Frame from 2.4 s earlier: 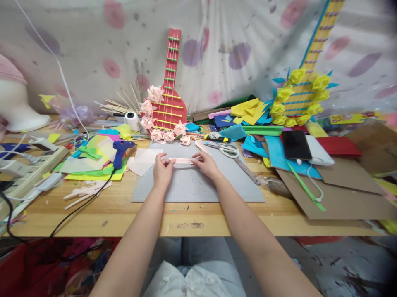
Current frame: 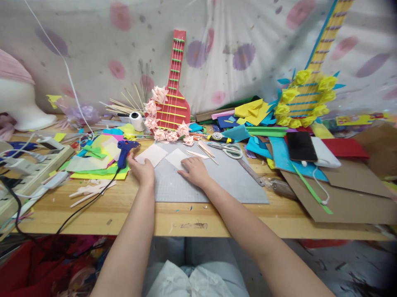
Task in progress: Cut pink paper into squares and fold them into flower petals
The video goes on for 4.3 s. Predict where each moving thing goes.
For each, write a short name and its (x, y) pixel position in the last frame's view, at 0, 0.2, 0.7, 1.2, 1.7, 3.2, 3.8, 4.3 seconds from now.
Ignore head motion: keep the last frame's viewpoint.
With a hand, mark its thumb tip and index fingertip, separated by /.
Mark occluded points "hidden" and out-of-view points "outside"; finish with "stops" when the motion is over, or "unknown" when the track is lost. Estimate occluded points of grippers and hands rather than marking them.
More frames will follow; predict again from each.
pale pink paper square: (177, 158) (180, 163) (184, 163) (183, 161) (184, 164) stops
right hand: (179, 171)/(181, 164) (191, 166)/(187, 165) (192, 172)/(189, 164) (191, 168)/(188, 163) (196, 168)/(190, 162) (196, 164)/(197, 157) (196, 161)/(199, 157) (195, 160)/(198, 158)

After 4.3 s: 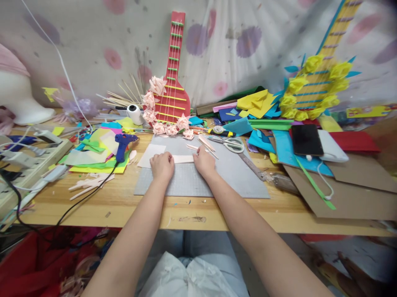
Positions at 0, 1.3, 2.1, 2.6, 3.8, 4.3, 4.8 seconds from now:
left hand: (172, 159)/(172, 159) (180, 160)/(172, 157) (173, 161)/(171, 158) (168, 161)/(168, 155) (179, 159)/(181, 149) (180, 157)/(177, 153) (182, 160)/(177, 155)
right hand: (195, 154)/(197, 152) (192, 153)/(196, 152) (200, 159)/(197, 151) (199, 159)/(196, 151) (191, 160)/(191, 150) (187, 161)/(182, 153) (186, 160)/(182, 156)

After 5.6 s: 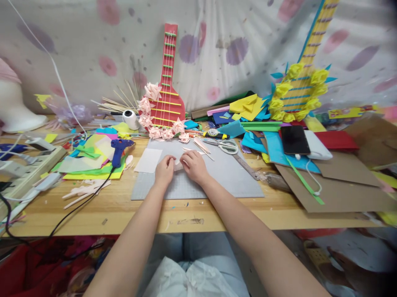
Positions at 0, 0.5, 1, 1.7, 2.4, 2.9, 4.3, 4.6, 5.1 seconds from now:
pale pink paper square: (178, 163) (182, 153) (181, 154) (180, 155) (179, 155) (180, 154) (181, 154) (180, 155) (183, 153)
left hand: (172, 160)/(176, 160) (171, 160)/(172, 155) (172, 164)/(173, 157) (173, 165)/(174, 165) (175, 163)/(174, 165) (176, 164)/(174, 164) (174, 163)/(177, 160) (176, 157)/(171, 149) (183, 160)/(176, 145)
right hand: (182, 161)/(179, 162) (182, 167)/(175, 162) (182, 166)/(180, 166) (183, 162)/(183, 158) (182, 161)/(183, 158) (182, 161)/(183, 159) (189, 161)/(185, 156) stops

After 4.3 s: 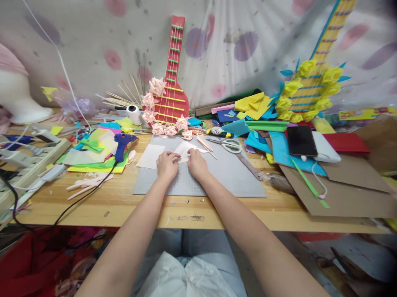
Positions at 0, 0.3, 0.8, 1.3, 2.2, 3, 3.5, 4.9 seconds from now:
left hand: (176, 160)/(179, 157) (178, 154)/(174, 146) (185, 157)/(179, 142) (177, 151)/(174, 142) (183, 160)/(184, 160) (181, 159)/(180, 153) (182, 159)/(181, 158) (179, 159)/(182, 158)

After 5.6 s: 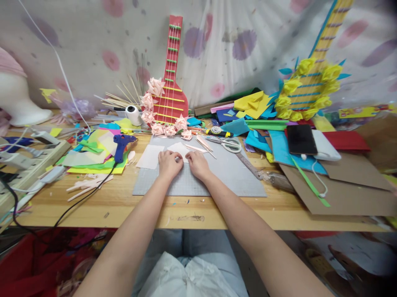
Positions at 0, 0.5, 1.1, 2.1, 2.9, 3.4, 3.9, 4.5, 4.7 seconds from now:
left hand: (181, 159)/(182, 159) (185, 160)/(182, 159) (174, 147)/(174, 145) (178, 146)/(176, 146) (170, 155)/(169, 149) (174, 165)/(177, 164) (179, 160)/(176, 164) (181, 161)/(179, 161) (181, 162)/(179, 161)
right hand: (190, 159)/(186, 157) (189, 159)/(186, 156) (193, 156)/(189, 154) (199, 152)/(197, 149) (188, 161)/(185, 162) (183, 161)/(185, 162) (185, 160)/(187, 162) (184, 161)/(186, 158) (186, 160)/(186, 157)

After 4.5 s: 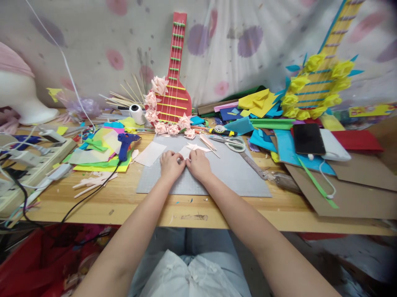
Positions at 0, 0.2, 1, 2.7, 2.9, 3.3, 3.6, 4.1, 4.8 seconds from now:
pale pink paper square: (185, 153) (186, 153) (186, 154) (190, 160) (189, 149) (183, 150) stops
left hand: (184, 160)/(183, 160) (184, 161)/(183, 160) (180, 161)/(183, 160) (194, 155)/(193, 153) (187, 144)/(188, 143) (179, 148)/(179, 144) (177, 148)/(177, 143) (186, 162)/(186, 152) (183, 158)/(182, 153)
right hand: (188, 160)/(189, 157) (190, 159)/(189, 156) (195, 161)/(190, 153) (208, 152)/(209, 147) (207, 152)/(207, 147) (193, 163)/(185, 155) (194, 160)/(187, 156) (190, 159)/(188, 157) (190, 158)/(190, 153)

